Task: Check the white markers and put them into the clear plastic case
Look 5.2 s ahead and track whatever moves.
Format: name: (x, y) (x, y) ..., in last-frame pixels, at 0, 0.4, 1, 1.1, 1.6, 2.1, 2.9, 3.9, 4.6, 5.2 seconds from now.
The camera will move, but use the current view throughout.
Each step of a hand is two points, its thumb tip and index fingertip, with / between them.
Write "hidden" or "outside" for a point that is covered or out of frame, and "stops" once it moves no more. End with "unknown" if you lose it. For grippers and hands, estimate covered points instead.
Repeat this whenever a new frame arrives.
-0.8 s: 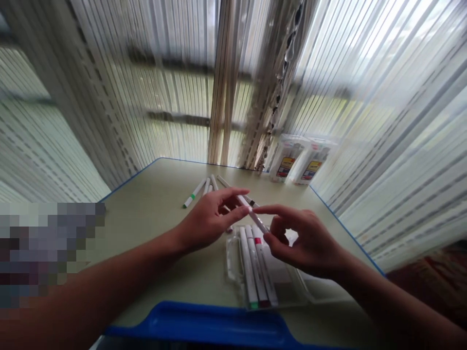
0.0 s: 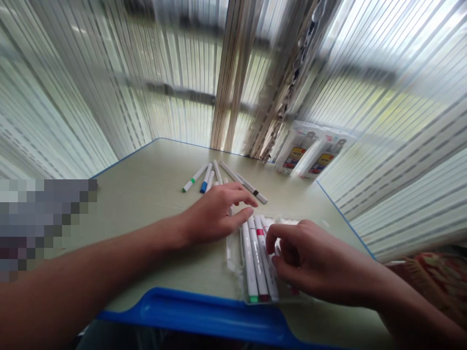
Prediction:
white marker with magenta end: (266, 236) (275, 257) (274, 258) (274, 257) (275, 260) (275, 260) (283, 273) stops
left hand: (252, 209)/(260, 210) (259, 216)/(267, 214) (259, 219)/(266, 216) (258, 219)/(266, 215) (258, 217)/(267, 210) (256, 215)/(263, 213) (245, 215)/(254, 222) (236, 219)/(254, 216) (239, 211)/(248, 209) (206, 173)/(213, 170)
right hand: (283, 263)/(278, 266) (283, 247)/(278, 238) (277, 274)/(259, 224) (278, 274)/(259, 221) (279, 276)/(260, 221) (276, 266)/(263, 223) (277, 233)/(259, 217) (267, 238)/(250, 226) (265, 236)/(250, 228) (266, 189)/(263, 191)

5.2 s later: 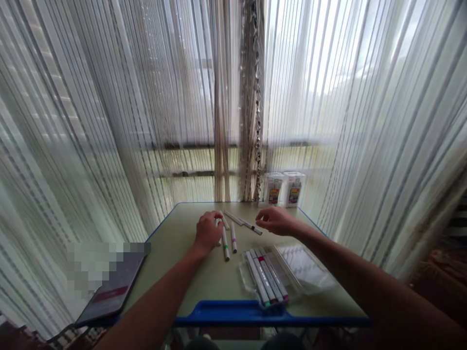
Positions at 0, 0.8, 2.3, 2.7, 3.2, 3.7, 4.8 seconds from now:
white marker with black band: (250, 227) (252, 226) (259, 216) (252, 213) stops
left hand: (218, 222)/(222, 219) (235, 222)/(240, 221) (250, 222)/(256, 228) (242, 217)/(249, 213) (238, 214)/(250, 211) (243, 216)/(250, 208) (243, 215)/(248, 214)
right hand: (257, 224)/(257, 225) (262, 232)/(267, 237) (265, 208)/(262, 209) stops

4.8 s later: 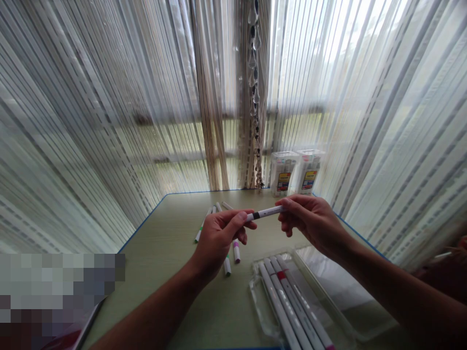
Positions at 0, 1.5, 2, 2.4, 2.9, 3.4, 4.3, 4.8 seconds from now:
white marker with black band: (265, 212) (260, 220) (263, 230) (268, 232) (262, 229) (255, 224) (258, 226) (260, 234)
left hand: (249, 215)/(255, 213) (258, 226)/(253, 224) (267, 234)/(264, 233) (267, 233)/(270, 235) (263, 228)/(258, 232) (257, 223)/(253, 228) (255, 221)/(254, 229) (259, 228)/(258, 237)
right hand: (284, 202)/(278, 207) (274, 217)/(267, 217) (264, 238)/(267, 233) (264, 232)/(272, 236) (265, 231)/(262, 231) (271, 220)/(259, 220) (275, 211)/(265, 220) (267, 224)/(263, 235)

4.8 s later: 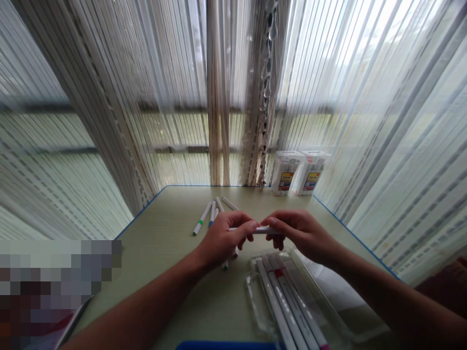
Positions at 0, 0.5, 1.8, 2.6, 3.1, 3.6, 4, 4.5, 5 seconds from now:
white marker with black band: (260, 230) (279, 288) (277, 245) (265, 229) (261, 213) (262, 217) (265, 224) (262, 213) (266, 220)
left hand: (260, 224)/(257, 233) (262, 228)/(256, 237) (259, 239)/(257, 251) (262, 229)/(258, 232) (253, 217)/(257, 211) (249, 212)/(257, 217) (261, 224)/(257, 225) (245, 207)/(248, 211) (263, 226)/(258, 224)
right hand: (268, 221)/(263, 232) (264, 228)/(262, 241) (274, 210)/(265, 228) (264, 230)/(266, 230) (276, 208)/(269, 214) (274, 210)/(268, 215) (267, 223)/(268, 226) (280, 201)/(273, 211) (265, 226)/(267, 224)

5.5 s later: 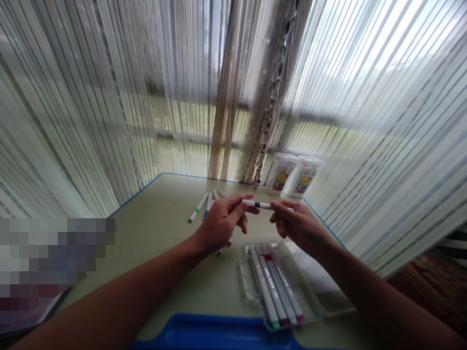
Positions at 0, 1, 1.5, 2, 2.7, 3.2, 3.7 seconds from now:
white marker with black band: (266, 206) (264, 223) (259, 218) (260, 217) (258, 218) (259, 222) (256, 233)
left hand: (253, 205)/(256, 198) (263, 220)/(260, 225) (260, 222)/(254, 222) (259, 217)/(250, 222) (257, 218)/(254, 232) (260, 223)/(255, 236) (260, 244)/(262, 244)
right hand: (272, 204)/(270, 210) (256, 226)/(262, 231) (263, 215)/(262, 224) (265, 214)/(261, 216) (266, 210)/(261, 214) (264, 213)/(257, 219) (255, 234)/(253, 240)

